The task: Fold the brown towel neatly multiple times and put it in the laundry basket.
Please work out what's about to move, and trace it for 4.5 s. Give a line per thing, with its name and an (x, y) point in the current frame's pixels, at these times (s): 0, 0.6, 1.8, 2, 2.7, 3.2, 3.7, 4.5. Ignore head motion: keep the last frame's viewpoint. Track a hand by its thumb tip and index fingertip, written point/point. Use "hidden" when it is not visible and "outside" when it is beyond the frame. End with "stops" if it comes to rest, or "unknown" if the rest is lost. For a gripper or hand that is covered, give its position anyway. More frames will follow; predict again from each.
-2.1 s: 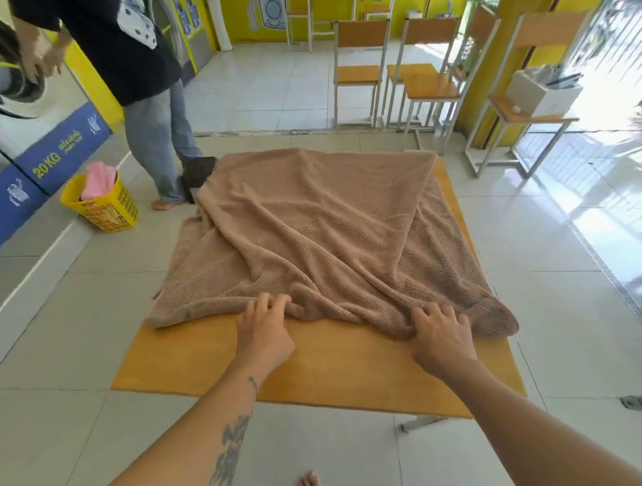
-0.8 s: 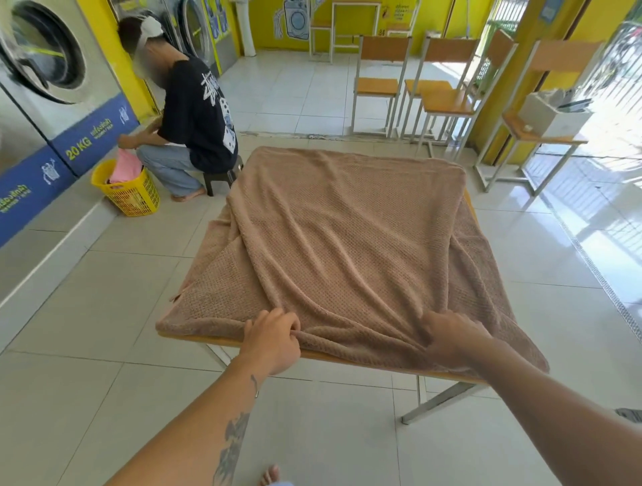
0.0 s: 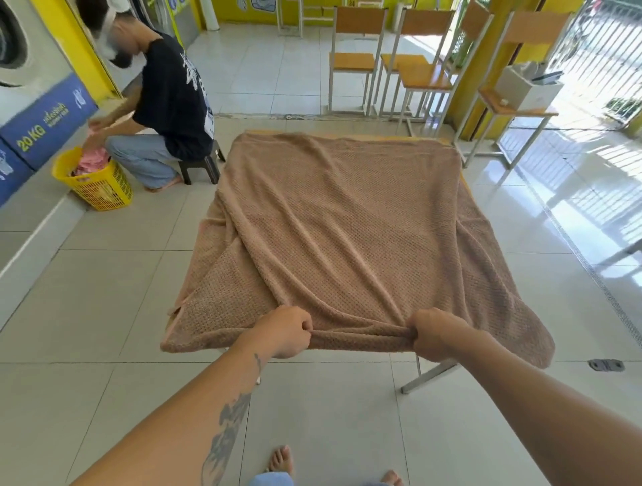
brown towel: (351, 238) (342, 231) (319, 229) (320, 230) (322, 235) (342, 242) (380, 246) (428, 225)
left hand: (308, 331)/(311, 340) (209, 284)/(214, 271) (168, 260)/(170, 261) (174, 275)/(172, 277) (171, 305)/(171, 304) (263, 278)/(276, 275) (435, 315)/(431, 301) (452, 275)/(458, 271)
right hand: (417, 339)/(414, 341) (290, 285)/(293, 277) (292, 286)/(289, 279) (298, 291)/(291, 275) (311, 299)/(297, 280) (403, 321)/(392, 297) (542, 317)/(525, 299) (510, 285)/(512, 287)

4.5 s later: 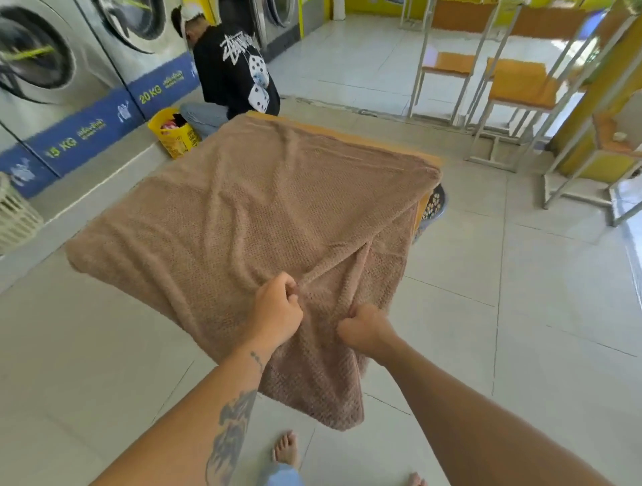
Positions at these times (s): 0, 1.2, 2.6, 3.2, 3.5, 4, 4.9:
brown towel: (276, 230) (293, 228) (341, 190) (347, 186) (346, 198) (336, 210) (329, 228)
left hand: (294, 292)/(297, 290) (385, 327)/(370, 331) (393, 246)/(406, 243) (395, 314)/(383, 298) (372, 299)/(375, 292) (353, 368)/(339, 348) (344, 455)/(307, 446)
right hand: (349, 328)/(350, 331) (421, 288)/(411, 283) (430, 205)/(425, 204) (426, 214)/(406, 213) (423, 229)/(402, 222) (424, 259)/(410, 262) (386, 315)/(370, 303)

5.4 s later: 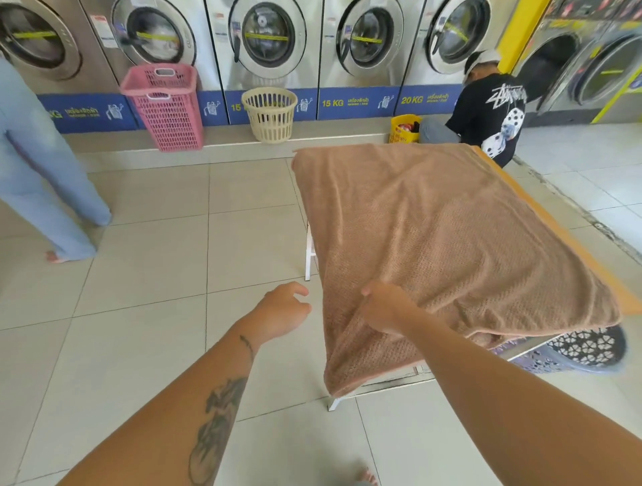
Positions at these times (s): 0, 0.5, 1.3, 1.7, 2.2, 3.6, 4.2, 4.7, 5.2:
brown towel: (431, 240) (438, 247) (421, 236) (424, 234) (403, 229) (404, 230) (407, 237) (406, 233) (404, 227)
left hand: (308, 305)/(309, 294) (295, 235)/(310, 234) (277, 141)/(286, 146) (293, 144)/(299, 145) (296, 142)/(299, 146) (294, 150)/(295, 158) (286, 161)/(293, 158) (274, 159)/(281, 161) (340, 143)/(348, 142)
right hand: (371, 308)/(362, 289) (334, 252)/(343, 245) (327, 210)/(331, 206) (333, 204)/(328, 199) (329, 195)/(322, 191) (316, 195)/(311, 192) (310, 204)/(328, 200) (309, 218)/(328, 213) (338, 223)/(363, 224)

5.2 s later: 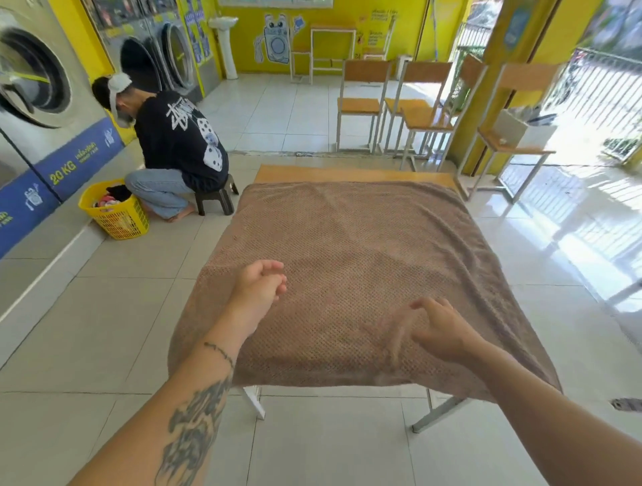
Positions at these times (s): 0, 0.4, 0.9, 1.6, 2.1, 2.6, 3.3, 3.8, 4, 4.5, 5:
brown towel: (356, 279) (356, 279) (356, 279) (354, 276) (341, 300) (371, 294) (367, 280) (379, 271) (379, 258) (370, 264) (386, 273)
left hand: (275, 280)/(283, 269) (446, 248)/(449, 242) (485, 210)/(490, 206) (479, 173)/(477, 173) (439, 183)/(423, 177) (423, 175)/(415, 178) (436, 161)/(442, 163) (412, 148)/(407, 160) (402, 134)/(398, 149) (406, 162)/(406, 164) (367, 147)/(368, 153)
right hand: (418, 335)/(411, 307) (549, 278)/(532, 259) (571, 223)/(553, 211) (517, 162)/(499, 161) (443, 156)/(427, 158) (408, 158)/(396, 164) (404, 170)/(398, 175) (396, 158)/(397, 156) (381, 156)/(379, 158) (358, 152)/(354, 159) (312, 148)/(303, 153)

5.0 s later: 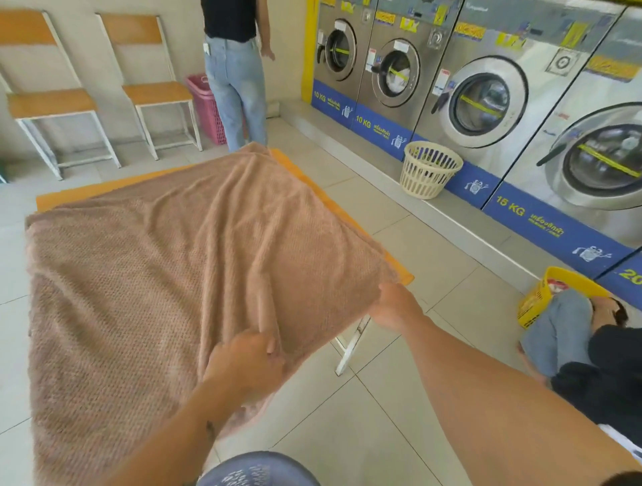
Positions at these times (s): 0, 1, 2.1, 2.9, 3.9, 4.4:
brown towel: (191, 281) (239, 266) (253, 262) (251, 264) (242, 263) (218, 275)
left hand: (281, 351)/(276, 356) (329, 299)/(321, 292) (299, 321)/(303, 313) (238, 379)/(237, 364) (193, 425)/(197, 420) (270, 397)/(242, 377)
right hand: (374, 306)/(376, 295) (387, 247)/(384, 243) (379, 266)/(379, 269) (397, 250)/(398, 258) (346, 269)/(334, 269) (344, 275)/(336, 270)

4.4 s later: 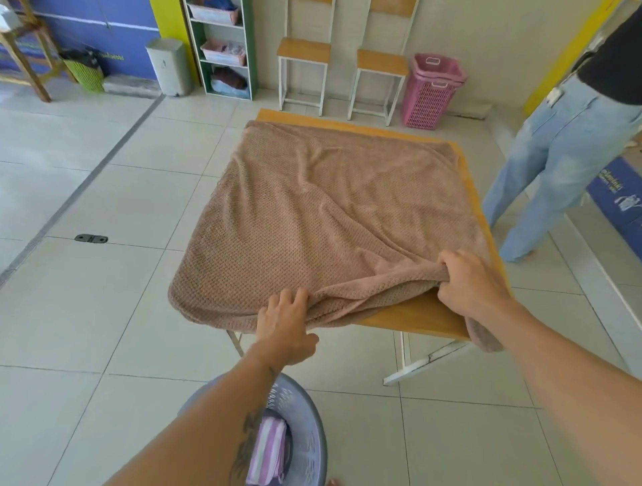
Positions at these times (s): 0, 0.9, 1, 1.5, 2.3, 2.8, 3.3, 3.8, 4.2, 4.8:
brown towel: (336, 215) (346, 209) (340, 211) (371, 205) (385, 184) (362, 180) (349, 179) (351, 171) (379, 174) (397, 204)
left hand: (317, 334)/(307, 304) (266, 267)/(270, 255) (254, 259)/(257, 255) (243, 258)/(247, 253) (273, 121)/(282, 119) (289, 105)/(291, 104) (304, 133)/(312, 121) (352, 163)/(352, 146) (387, 208)/(382, 189) (403, 252)/(393, 221)
right hand: (446, 284)/(441, 274) (435, 264)/(438, 267) (434, 264)/(440, 268) (481, 219)/(476, 224) (451, 145)/(451, 155) (431, 133)/(429, 134) (418, 143)/(421, 133) (415, 162)/(407, 154) (455, 227)/(441, 200) (487, 241)/(460, 216)

